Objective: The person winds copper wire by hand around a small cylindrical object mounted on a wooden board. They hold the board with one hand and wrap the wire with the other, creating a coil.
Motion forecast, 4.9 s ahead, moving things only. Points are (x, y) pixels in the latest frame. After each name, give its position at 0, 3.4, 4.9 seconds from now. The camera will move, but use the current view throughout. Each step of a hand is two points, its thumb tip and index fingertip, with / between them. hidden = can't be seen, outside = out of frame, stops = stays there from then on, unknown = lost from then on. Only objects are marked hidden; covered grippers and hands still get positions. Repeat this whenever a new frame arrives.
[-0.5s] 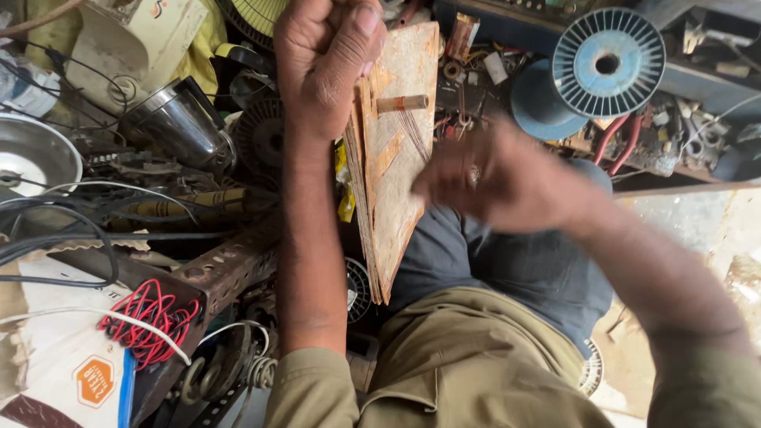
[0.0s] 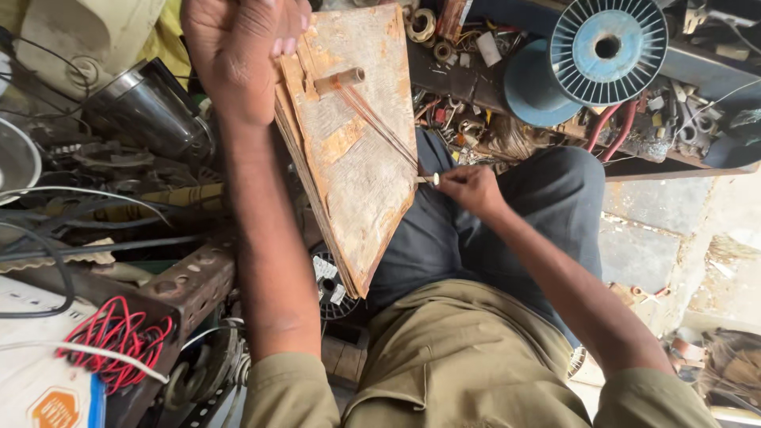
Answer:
plywood winding board with pegs: (351, 143) (373, 147) (364, 157)
copper wire coil: (380, 126) (405, 110) hidden
left hand: outside/(281, 25) (322, 8)/(332, 41) outside
right hand: (438, 187)/(437, 184) (433, 209)/(427, 199) (361, 141)/(371, 143)

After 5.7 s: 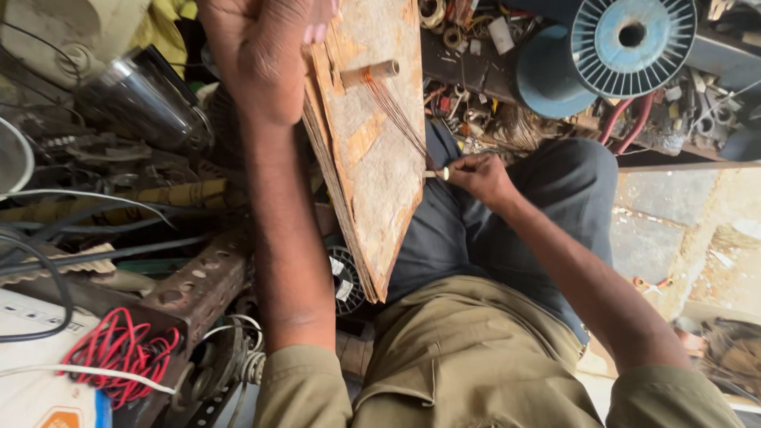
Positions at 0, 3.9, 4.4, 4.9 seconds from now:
plywood winding board with pegs: (366, 133) (364, 140) (386, 153) (388, 147)
copper wire coil: (398, 119) (400, 116) (429, 148) hidden
left hand: outside/(303, 30) outside/(305, 17) outside/(335, 39) outside/(339, 42)
right hand: (446, 174)/(445, 170) (443, 152)/(449, 149) (394, 129)/(395, 123) unknown

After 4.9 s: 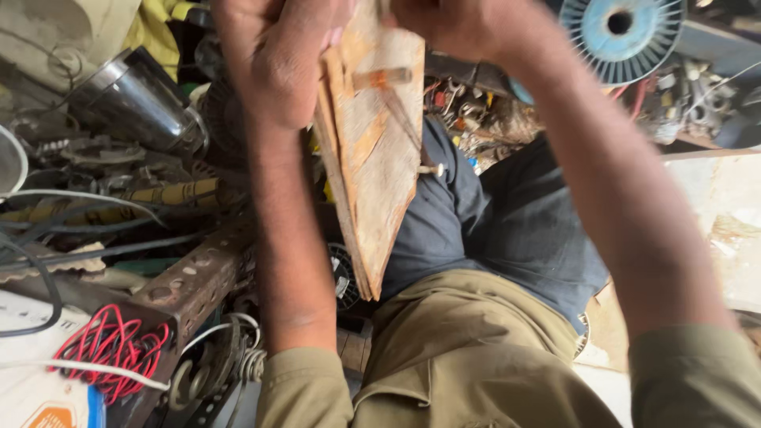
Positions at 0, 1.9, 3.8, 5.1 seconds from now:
plywood winding board with pegs: (372, 138) (371, 135) (350, 132) (373, 132)
copper wire coil: hidden hidden (392, 114) (406, 122)
left hand: outside/(320, 33) outside/(335, 17) outside/(265, 12) outside/(329, 21)

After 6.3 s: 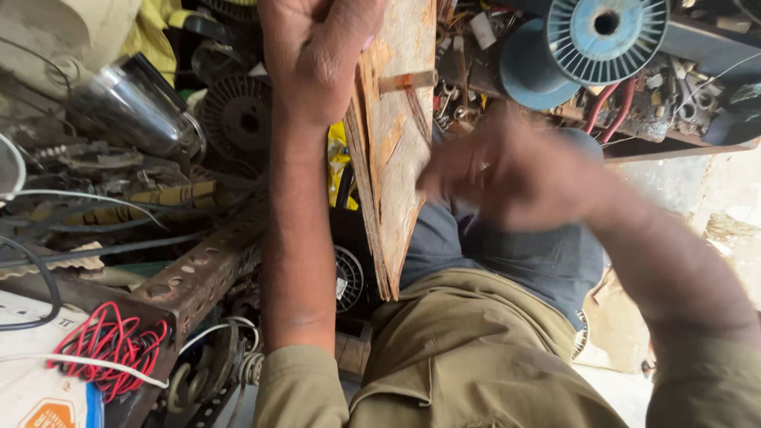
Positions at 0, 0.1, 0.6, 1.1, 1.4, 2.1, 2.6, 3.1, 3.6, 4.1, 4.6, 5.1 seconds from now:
copper wire coil: (420, 117) (423, 131) (426, 133) (416, 131) (428, 132) (420, 125) (417, 128) (435, 123) (430, 128) (434, 139) (427, 130) (417, 127)
left hand: outside/(367, 37) outside/(376, 30) (365, 6)/(362, 51) outside/(369, 27) (370, 3)/(363, 54) outside/(360, 45) outside/(373, 26) (398, 4)/(388, 41) (375, 10)/(372, 44) (394, 6)/(394, 44) (366, 13)/(367, 49) outside/(368, 45)
right hand: (449, 169)/(442, 175) (433, 68)/(435, 73) (443, 220)/(442, 214) (432, 116)/(444, 119) (442, 227)/(439, 224) (447, 201)/(446, 199) (434, 105)/(439, 114) (456, 234)/(460, 233) (450, 143)/(448, 147) (457, 102)/(460, 101) (442, 207)/(445, 205) (430, 104)/(443, 106)

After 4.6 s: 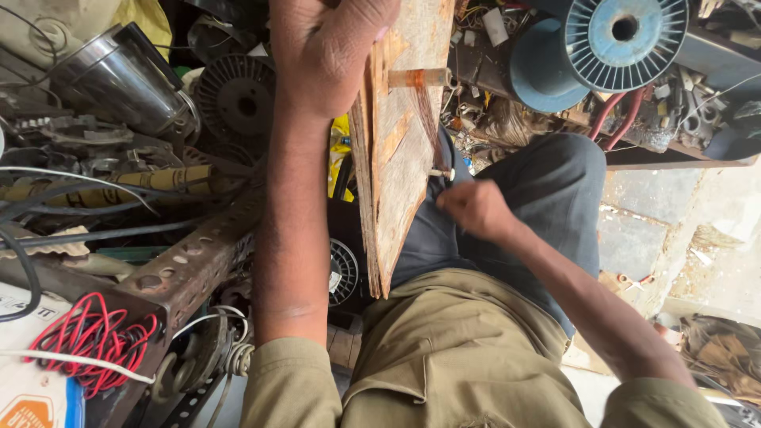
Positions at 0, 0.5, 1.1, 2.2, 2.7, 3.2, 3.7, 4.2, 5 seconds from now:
plywood winding board with pegs: (397, 133) (395, 139) (409, 146) (395, 132) (407, 140) (403, 136) (399, 132) (407, 146) (408, 146)
left hand: outside/(378, 31) outside/(381, 26) outside/(406, 36) outside/(375, 33) outside/(397, 30) unknown
right hand: (439, 201)/(443, 200) (435, 95)/(447, 98) (441, 49)/(440, 42) (446, 176)/(442, 178) (446, 51)/(448, 51) (446, 220)/(441, 217) (448, 174)/(449, 169) (441, 41)/(443, 37) (431, 40)/(429, 38)

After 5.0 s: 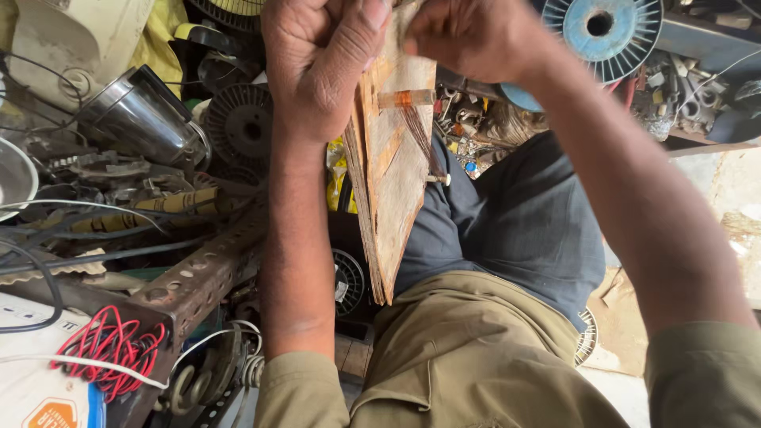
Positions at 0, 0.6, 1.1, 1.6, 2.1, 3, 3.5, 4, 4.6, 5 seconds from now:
left hand: (370, 5)/(366, 50) (378, 7)/(374, 53) (366, 11)/(365, 54) (372, 2)/(369, 49) (389, 12)/(383, 58) (371, 15)/(373, 47) (387, 13)/(382, 60) (369, 18)/(366, 64) (369, 14)/(373, 41) (378, 16)/(372, 58)
right hand: (412, 50)/(410, 49) (440, 115)/(429, 115) (444, 221)/(442, 220) (444, 124)/(444, 119) (456, 114)/(449, 117) (440, 102)/(449, 102) (443, 201)/(444, 201) (446, 190)/(445, 190) (433, 133)/(441, 134) (447, 219)/(439, 218)

